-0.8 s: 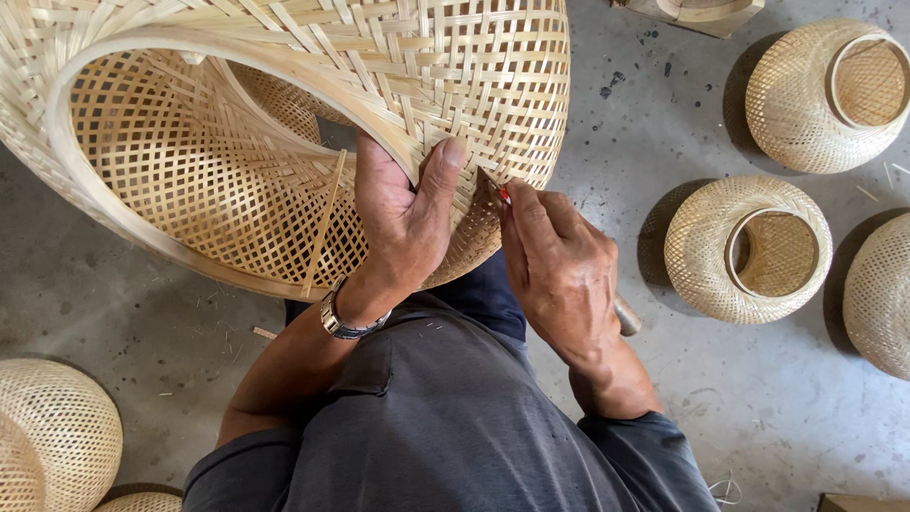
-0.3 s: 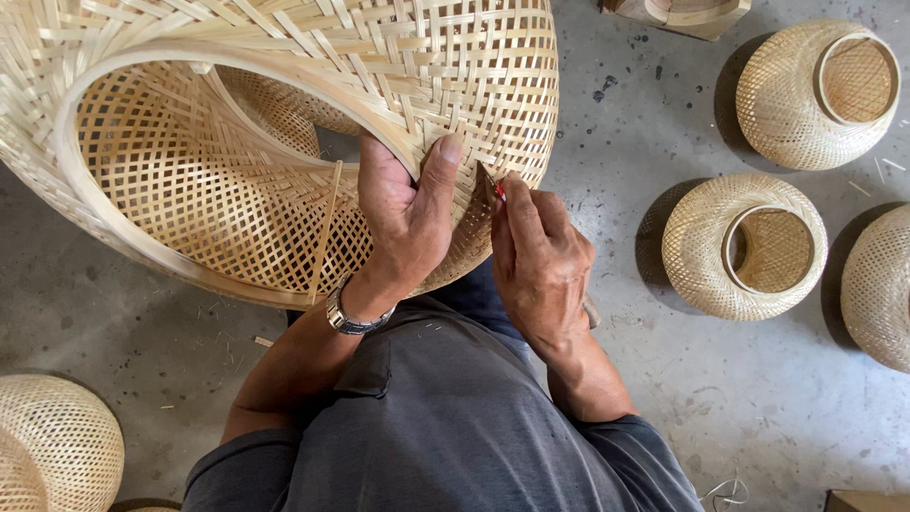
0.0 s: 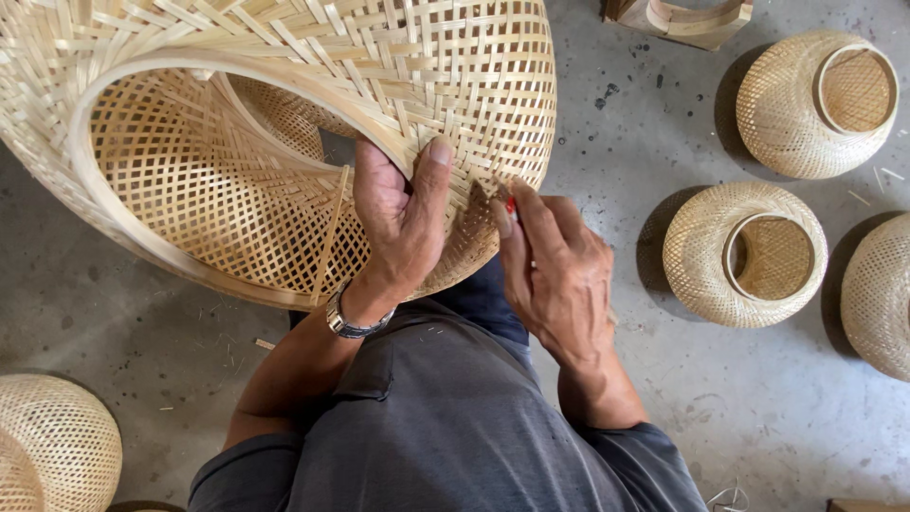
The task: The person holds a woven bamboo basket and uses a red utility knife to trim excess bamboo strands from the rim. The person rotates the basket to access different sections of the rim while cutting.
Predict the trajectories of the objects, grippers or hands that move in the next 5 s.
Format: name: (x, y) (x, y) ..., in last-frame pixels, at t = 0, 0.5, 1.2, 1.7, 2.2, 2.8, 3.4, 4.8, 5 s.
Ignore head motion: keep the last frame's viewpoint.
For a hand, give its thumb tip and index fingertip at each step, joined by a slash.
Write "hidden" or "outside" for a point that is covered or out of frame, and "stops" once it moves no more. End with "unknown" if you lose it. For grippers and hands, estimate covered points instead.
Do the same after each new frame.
large woven bamboo basket: (277, 135) (276, 133) (282, 124) (286, 114) (306, 97) (302, 99) (309, 97) (315, 96) (316, 94)
red utility knife: (510, 205) (504, 201) (495, 194) (493, 195) (512, 194) (512, 197) (519, 191) (549, 197) (602, 183)
left hand: (437, 152)/(418, 111) (425, 152)/(423, 132) (443, 151)/(432, 129) (432, 151)/(426, 115) (452, 148)/(440, 113) (471, 158)/(448, 109) (481, 160)/(456, 114) (496, 162)/(480, 114) (497, 160)/(473, 102)
right hand: (505, 214)/(519, 180) (502, 218)/(520, 164) (499, 215)/(500, 171) (493, 214)/(499, 175) (508, 213)/(523, 171) (509, 216)/(520, 174) (512, 211)/(521, 167) (534, 208)/(549, 153) (600, 163)/(618, 119)

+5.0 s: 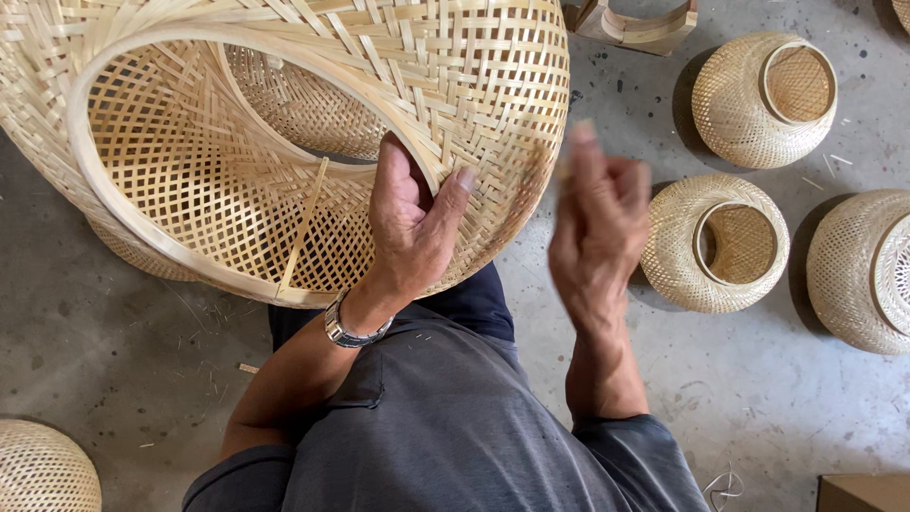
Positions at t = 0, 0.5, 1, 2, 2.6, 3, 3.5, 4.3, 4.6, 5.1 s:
large woven bamboo basket: (279, 125) (281, 123) (286, 111) (299, 103) (302, 103) (297, 101) (298, 99) (288, 107) (286, 112) (278, 124)
red utility knife: (569, 185) (533, 186) (539, 150) (551, 149) (554, 140) (550, 144) (540, 147) (550, 165) (516, 157) (515, 160)
left hand: (465, 172)/(436, 119) (474, 176)/(452, 122) (484, 181)/(468, 111) (489, 183)/(473, 111) (483, 186)/(472, 113) (486, 185)/(469, 111) (480, 188)/(471, 112) (486, 185)/(476, 107) (484, 189)/(474, 112) (481, 185)/(463, 110)
right hand: (564, 165)/(577, 123) (521, 198)/(541, 133) (516, 172)/(523, 90) (543, 172)/(528, 108) (528, 163)/(491, 126) (542, 164)/(519, 99) (520, 167)/(486, 117) (532, 180)/(560, 89) (506, 174)/(509, 96) (509, 162)/(510, 104)

